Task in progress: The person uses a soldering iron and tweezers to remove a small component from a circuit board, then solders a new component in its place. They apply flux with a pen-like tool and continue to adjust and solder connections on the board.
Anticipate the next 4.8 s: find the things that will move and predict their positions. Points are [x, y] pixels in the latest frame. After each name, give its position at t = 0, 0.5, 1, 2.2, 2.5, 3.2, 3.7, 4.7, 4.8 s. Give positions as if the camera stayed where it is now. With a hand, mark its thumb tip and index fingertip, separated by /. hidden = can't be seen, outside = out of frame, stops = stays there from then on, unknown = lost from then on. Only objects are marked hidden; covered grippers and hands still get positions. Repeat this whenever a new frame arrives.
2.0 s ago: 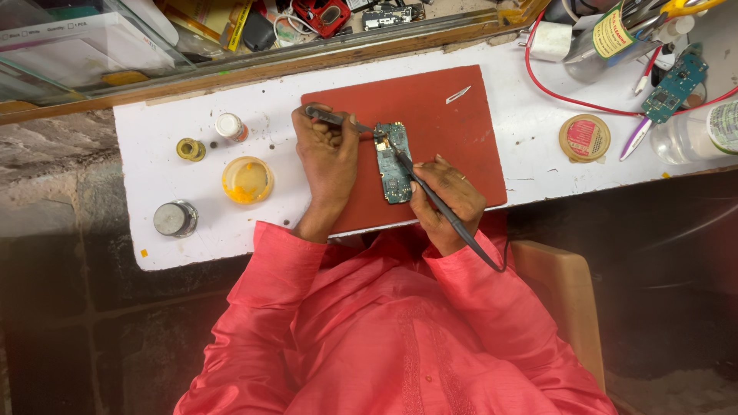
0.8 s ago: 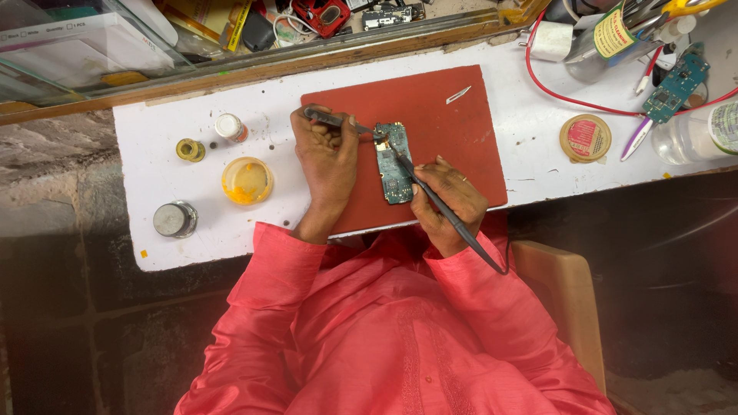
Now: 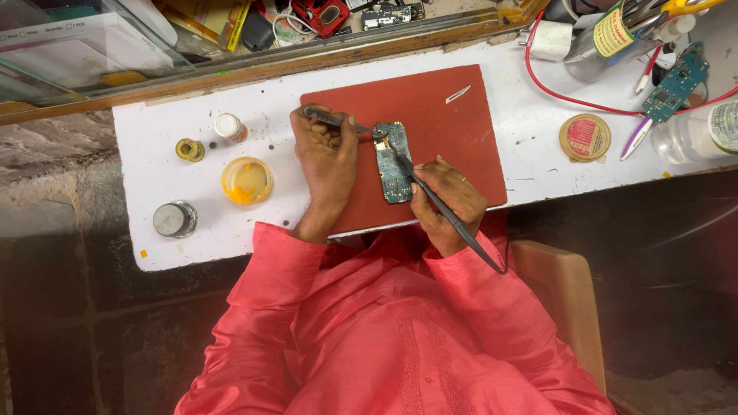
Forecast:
black soldering iron: [442, 206] [444, 205] [440, 211] [435, 218] [434, 218] [384, 205] [383, 205] [395, 200] [395, 199]
metal tweezers: [339, 121] [342, 119] [336, 126] [327, 135] [325, 134] [218, 116] [141, 102] [178, 99] [178, 99]
small copper flex component: [379, 135] [382, 133] [376, 141] [367, 151] [365, 148] [233, 124] stops
left hand: [349, 118]/[328, 113] [352, 117]/[330, 110] [347, 123]/[326, 117] [341, 131]/[319, 124] [340, 131]/[317, 123] [241, 106]/[212, 101] [163, 95]/[124, 84] [315, 144]/[313, 143] [314, 144]/[314, 143]
right hand: [416, 181]/[419, 167] [416, 178]/[421, 164] [413, 185]/[415, 171] [406, 194]/[410, 180] [406, 193]/[409, 181] [373, 190]/[375, 179] [355, 183]/[358, 170] [368, 181]/[371, 168] [368, 181]/[371, 168]

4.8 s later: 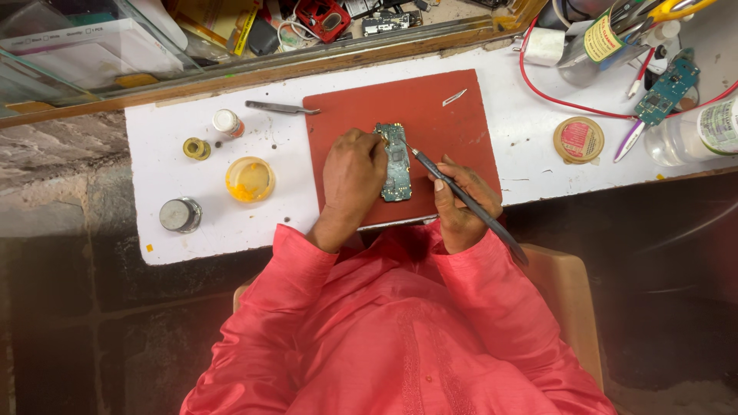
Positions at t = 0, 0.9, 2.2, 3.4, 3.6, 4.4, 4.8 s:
green phone circuit board: [393, 163] [393, 163] [394, 152] [421, 143] stops
left hand: [381, 144]/[379, 144] [297, 217]/[276, 198] [402, 169]/[378, 115] [422, 148]/[402, 107] stops
right hand: [438, 179]/[440, 167] [440, 174]/[443, 160] [443, 170]/[449, 157] [436, 166]/[443, 154] stops

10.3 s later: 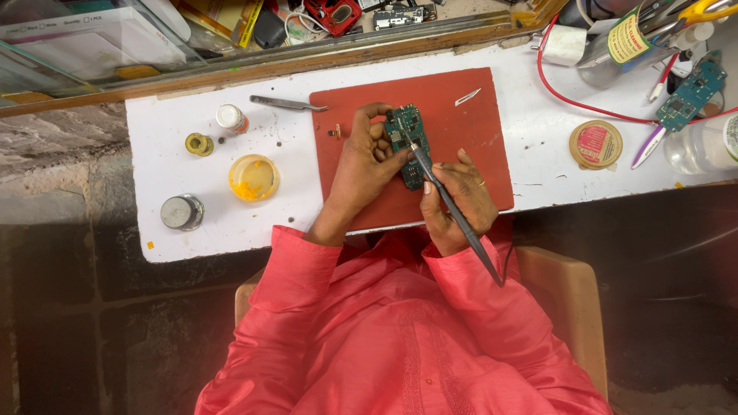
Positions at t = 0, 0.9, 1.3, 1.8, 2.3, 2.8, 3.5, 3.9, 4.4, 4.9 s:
black soldering iron: [451, 205] [447, 202] [446, 200] [446, 201] [484, 191] [507, 192] [505, 191] [505, 191] [510, 188] [438, 183]
small copper flex component: [336, 131] [336, 131] [336, 131] [336, 131] [336, 131] hidden hidden [352, 144] [350, 140] [358, 147]
left hand: [410, 153]/[390, 108] [414, 158]/[393, 114] [415, 158]/[394, 114] [414, 159]/[394, 115] [408, 157]/[384, 109] [348, 130]/[342, 107] [339, 138]/[340, 136] [345, 144]/[346, 148] [334, 155]/[345, 141] [337, 169]/[352, 148]
right hand: [428, 178]/[432, 170] [426, 178]/[433, 166] [425, 178]/[432, 166] [425, 179]/[433, 167] [464, 166]/[472, 155] [489, 171]/[496, 160] [484, 167]/[493, 157] [485, 167]/[493, 155] [488, 162]/[498, 153] [403, 170]/[403, 158]

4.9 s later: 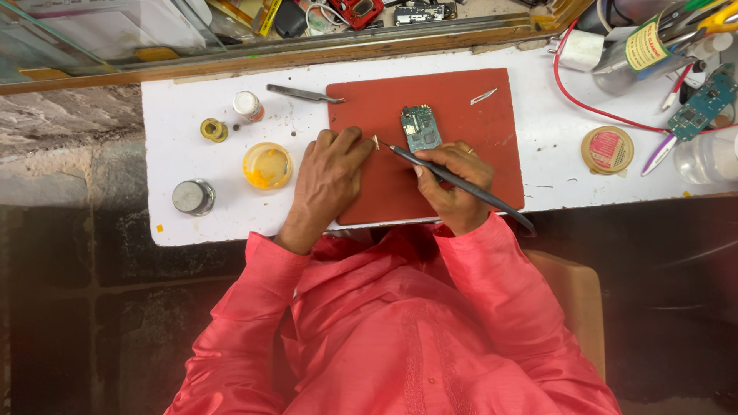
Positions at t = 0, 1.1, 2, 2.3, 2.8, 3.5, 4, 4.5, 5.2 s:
left hand: [354, 162]/[370, 142] [352, 163]/[371, 140] [348, 165]/[367, 141] [347, 166]/[367, 142] [348, 164]/[368, 142] [350, 163]/[368, 144] [351, 163]/[366, 147] [353, 165]/[367, 145] [364, 146]/[361, 147]

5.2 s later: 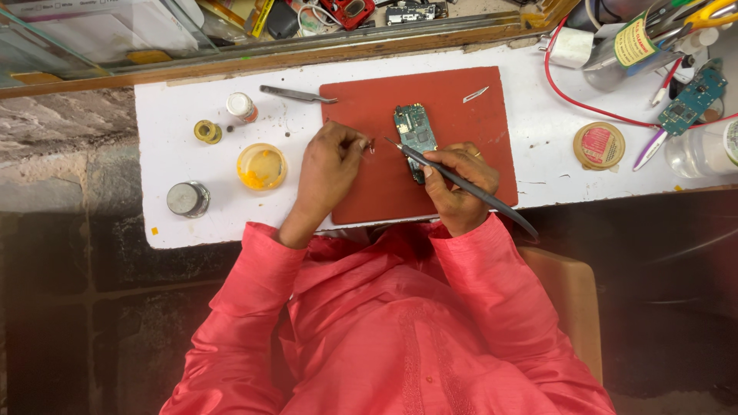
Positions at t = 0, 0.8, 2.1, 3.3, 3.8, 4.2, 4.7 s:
black soldering iron: [462, 183] [436, 176] [434, 175] [433, 177] [434, 179] stops
right hand: [428, 166]/[429, 155] [401, 161]/[402, 148] [399, 159]/[399, 146] [399, 162]/[399, 148] [401, 164]/[400, 149] [400, 166]/[400, 153] [402, 167]/[401, 156]

